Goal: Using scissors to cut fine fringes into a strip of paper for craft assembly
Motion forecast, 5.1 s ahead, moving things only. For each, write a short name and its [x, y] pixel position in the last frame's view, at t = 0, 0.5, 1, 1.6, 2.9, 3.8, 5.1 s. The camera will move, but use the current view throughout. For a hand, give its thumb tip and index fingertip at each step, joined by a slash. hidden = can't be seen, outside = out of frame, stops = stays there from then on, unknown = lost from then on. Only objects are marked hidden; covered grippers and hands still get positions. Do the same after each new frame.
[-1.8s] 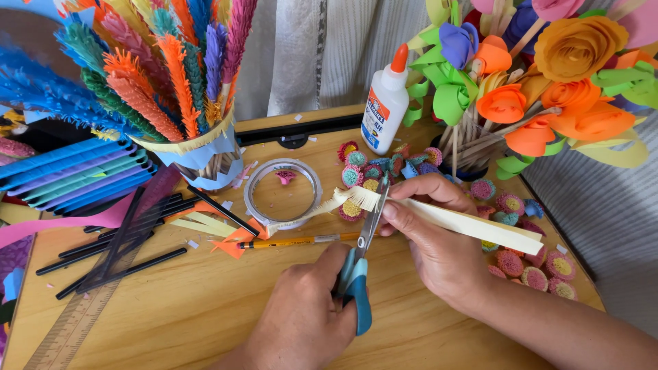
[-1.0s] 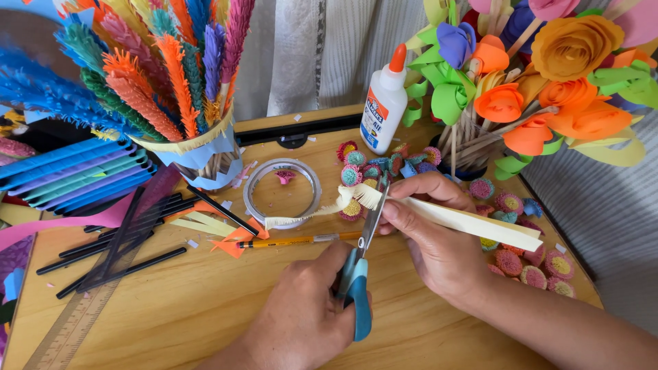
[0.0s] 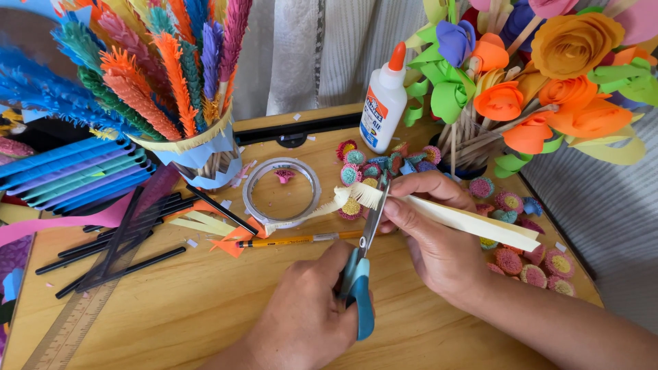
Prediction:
blue-handled scissors: [362, 252] [364, 251] [365, 254] [364, 252] [363, 250] [362, 251] [361, 361]
pale yellow fringed paper strip: [401, 202] [402, 202] [403, 202] [401, 200] [403, 200] [398, 201] [393, 311]
left hand: [351, 302]/[349, 288] [348, 303]/[351, 285] [365, 302]/[353, 287] [347, 305]/[353, 278] [345, 302]/[356, 275] [347, 299]/[353, 283] outside
right hand: [389, 207]/[395, 194] [390, 206]/[397, 194] [392, 209]/[399, 196] [394, 206]/[402, 193] [391, 207]/[398, 197] [392, 206]/[394, 194] [379, 325]/[389, 307]

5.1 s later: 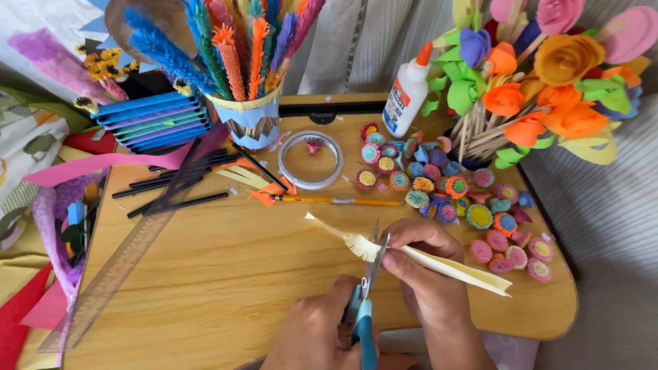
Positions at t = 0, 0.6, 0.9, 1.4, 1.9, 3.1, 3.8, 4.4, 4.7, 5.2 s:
blue-handled scissors: [365, 293] [368, 290] [369, 288] [370, 289] [372, 289] [373, 288] [372, 285] stops
pale yellow fringed paper strip: [397, 250] [395, 247] [395, 245] [397, 245] [396, 246] [394, 242] [393, 240] [394, 241] [390, 238] [389, 237]
left hand: [367, 334]/[361, 308] [373, 336]/[362, 300] [379, 338]/[360, 303] [390, 340]/[363, 309] [386, 339]/[364, 309] [400, 347]/[363, 311] [355, 324]/[359, 305] [361, 327]/[362, 307] [356, 321]/[359, 300] [355, 320]/[356, 304]
right hand: [384, 259]/[394, 247] [390, 255]/[401, 243] [391, 253]/[399, 241] [396, 254]/[404, 242] [400, 251]/[408, 241] [404, 249]/[412, 241] stops

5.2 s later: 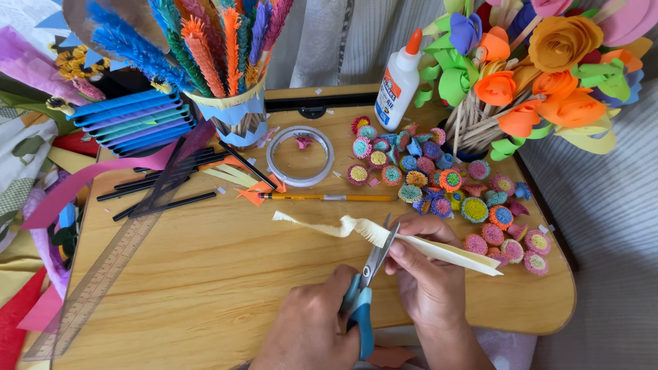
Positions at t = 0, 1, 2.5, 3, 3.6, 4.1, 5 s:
blue-handled scissors: [365, 282] [367, 282] [366, 286] [366, 284] [368, 285] [369, 284] [342, 286]
pale yellow fringed paper strip: [380, 236] [381, 237] [379, 238] [377, 236] [376, 238] [375, 234] [383, 216]
left hand: [347, 321]/[349, 305] [352, 324]/[352, 305] [350, 323]/[350, 310] [351, 325]/[353, 307] [359, 331]/[356, 311] [359, 328]/[356, 310] [320, 328]/[323, 274]
right hand: [396, 245]/[403, 235] [397, 246]/[406, 235] [396, 249]/[403, 240] [395, 249]/[402, 239] [396, 249]/[405, 239] [397, 247]/[406, 236] [411, 233]/[421, 223]

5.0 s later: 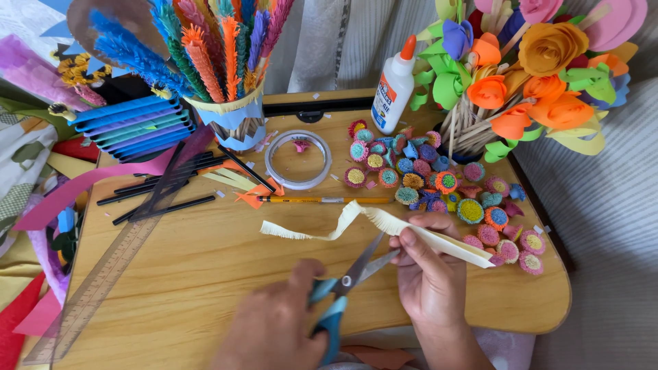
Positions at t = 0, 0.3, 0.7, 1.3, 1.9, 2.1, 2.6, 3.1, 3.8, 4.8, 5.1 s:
blue-handled scissors: [340, 288] [304, 276] [314, 274] [313, 269] [313, 269] [313, 269] [313, 269] [313, 269] [313, 269] [326, 290] [360, 257]
pale yellow fringed paper strip: [379, 218] [379, 214] [351, 198] [344, 205] [360, 196] [358, 196] [375, 185] [373, 173] [380, 171] [385, 168] [396, 149]
left hand: [319, 329]/[322, 276] [269, 302]/[262, 291] [281, 288]/[281, 285] [317, 187]/[326, 208] [293, 199]/[292, 219] [286, 200]/[285, 225] [279, 214]/[289, 195] [234, 187]/[238, 166] [245, 182]/[234, 176] [297, 304]/[309, 281] [341, 289]/[349, 263]
right hand: [407, 234]/[418, 224] [408, 231]/[412, 216] [373, 200]/[372, 189] [366, 202]/[361, 194] [392, 193]/[392, 183] [392, 191]/[392, 183] [415, 171]/[413, 163] [417, 166]/[415, 158] [415, 167]/[415, 158] [411, 167]/[409, 156] [428, 152]/[427, 134]

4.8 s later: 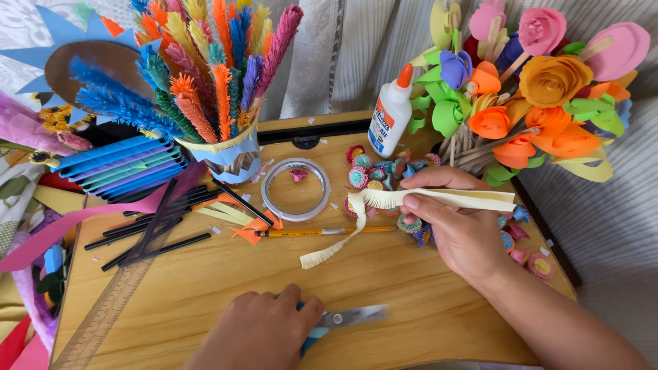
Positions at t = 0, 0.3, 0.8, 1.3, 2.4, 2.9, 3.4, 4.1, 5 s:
blue-handled scissors: [326, 322] [360, 292] [394, 262] [381, 253] stops
pale yellow fringed paper strip: [382, 199] [392, 180] [407, 171] [379, 194] [367, 200] [367, 201] [368, 201] [377, 202] [376, 202]
left hand: [297, 340]/[308, 314] [342, 331]/[349, 303] [390, 312]/[393, 275] [390, 287]/[384, 253] [386, 282]/[376, 259] [381, 279]/[373, 265] [385, 285]/[370, 271] [378, 291]/[375, 272] [375, 291]/[373, 269]
right hand: [409, 199]/[407, 187] [425, 183]/[424, 163] [437, 178]/[440, 168] [406, 202]/[407, 191] [394, 213]/[398, 200] [394, 210]/[399, 197] [394, 211]/[398, 198] [402, 215]/[407, 201] [401, 216]/[409, 203]

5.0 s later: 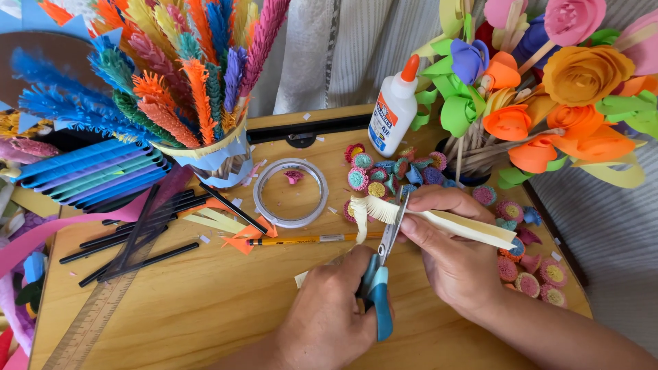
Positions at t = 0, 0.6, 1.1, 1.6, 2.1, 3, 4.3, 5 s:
left hand: [376, 303]/[374, 279] [385, 305]/[369, 289] [382, 306]/[367, 293] [378, 302]/[369, 287] [374, 303]/[369, 282] [379, 304]/[367, 289] [363, 303]/[367, 279] [377, 302]/[366, 288]

